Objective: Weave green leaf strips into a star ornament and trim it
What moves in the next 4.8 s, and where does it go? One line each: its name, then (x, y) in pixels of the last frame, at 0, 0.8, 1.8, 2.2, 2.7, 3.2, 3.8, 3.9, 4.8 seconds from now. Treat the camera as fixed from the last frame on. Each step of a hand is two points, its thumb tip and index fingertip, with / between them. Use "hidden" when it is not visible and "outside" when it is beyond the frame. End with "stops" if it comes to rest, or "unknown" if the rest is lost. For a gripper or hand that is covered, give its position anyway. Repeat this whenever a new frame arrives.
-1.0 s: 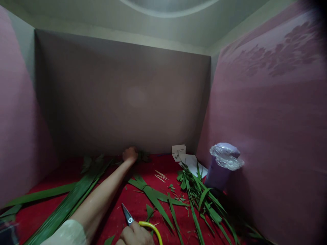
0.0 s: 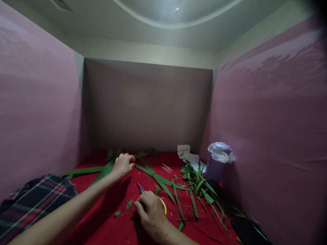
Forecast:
small flat woven leaf piece: (138, 156) (138, 156) (138, 156) (138, 156) (138, 156) (138, 156) (132, 153) (132, 153) (134, 151)
left hand: (133, 163)/(135, 163) (134, 181)/(136, 180) (151, 159)/(152, 156) (151, 160)/(152, 156) (151, 160)/(150, 158) (151, 159)/(151, 156) (142, 155)/(145, 151) (142, 156)/(146, 153) (139, 157)/(141, 157)
right hand: (137, 203)/(138, 209) (148, 206)/(148, 214) (142, 207)/(147, 210) unknown

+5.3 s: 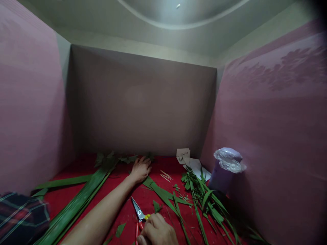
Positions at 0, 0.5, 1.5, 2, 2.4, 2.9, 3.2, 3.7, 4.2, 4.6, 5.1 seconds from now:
left hand: (152, 167)/(153, 163) (153, 168)/(154, 163) (153, 168)/(153, 161) (152, 168)/(150, 161) (152, 168)/(151, 161) (153, 168)/(153, 164) (153, 168)/(153, 164) (153, 168)/(153, 163) (145, 157)/(144, 154) (142, 150)/(142, 151) (92, 167)/(95, 169)
right hand: (139, 237)/(144, 237) (141, 237)/(144, 238) (141, 236)/(143, 237) (139, 233)/(144, 237) (139, 234)/(144, 237) (139, 234)/(145, 238) (140, 233)/(145, 237) (141, 233)/(144, 238) (139, 233)/(144, 237) (143, 234)/(144, 241) (143, 237)/outside

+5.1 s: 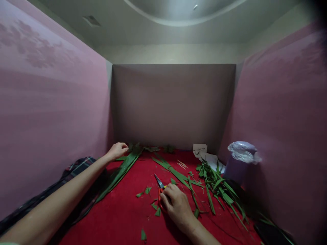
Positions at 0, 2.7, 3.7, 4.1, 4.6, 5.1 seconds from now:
long broad green leaf: (128, 161) hidden (147, 175) (160, 181) (157, 191) (156, 196)
right hand: (163, 193)/(164, 200) (163, 194)/(164, 202) (166, 190)/(165, 197) (167, 199)/(160, 199) (160, 205)/(159, 211) (161, 207)/(163, 212)

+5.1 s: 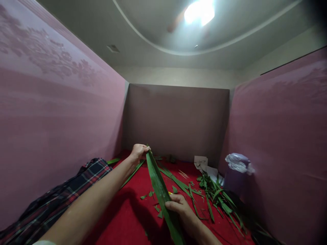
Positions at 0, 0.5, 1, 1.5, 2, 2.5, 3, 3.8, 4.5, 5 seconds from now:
long broad green leaf: (161, 193) (164, 195) (169, 190) (172, 181) (163, 164) (160, 161) (159, 159) (161, 157) (164, 158) (166, 160)
left hand: (150, 146)/(152, 148) (147, 144)/(149, 151) (172, 178)/(169, 181) (171, 187)/(168, 191) (166, 183)/(160, 183) (170, 187)/(166, 190) (170, 187)/(168, 189) (170, 188)/(168, 186) (170, 188)/(168, 189) (170, 189)/(168, 191)
right hand: (165, 203)/(166, 209) (167, 202)/(166, 207) (171, 189)/(167, 195) (171, 190)/(169, 192) (166, 195)/(167, 197) (165, 195)/(168, 201) (165, 195)/(168, 202) (166, 195)/(169, 199) (166, 194)/(170, 199) (166, 195)/(169, 202)

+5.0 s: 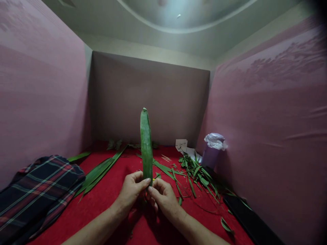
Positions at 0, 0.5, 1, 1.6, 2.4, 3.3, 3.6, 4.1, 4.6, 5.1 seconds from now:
long broad green leaf: (147, 148) (148, 147) (149, 146) (149, 159) (152, 170) (148, 165) (150, 165) (153, 158) (176, 163) (162, 160)
right hand: (148, 187)/(152, 193) (148, 187)/(151, 194) (148, 188)/(150, 195) (155, 178)/(152, 190) (173, 166)/(177, 172) (185, 162)/(184, 170) (188, 163)/(187, 170) (190, 162)/(180, 166) (163, 171)/(164, 179) (159, 175)/(159, 186)

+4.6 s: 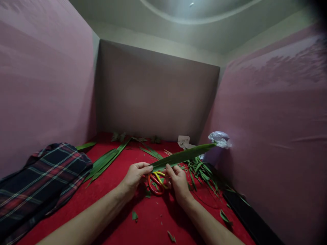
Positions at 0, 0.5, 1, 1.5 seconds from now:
long broad green leaf: (180, 157) (167, 154) (161, 152) (156, 148)
left hand: (154, 167)/(150, 170) (159, 173)/(155, 177) (158, 172)/(154, 176) (157, 170)/(152, 175)
right hand: (167, 164)/(167, 171) (163, 167)/(163, 177) (161, 171)/(161, 181) (156, 175)/(159, 183)

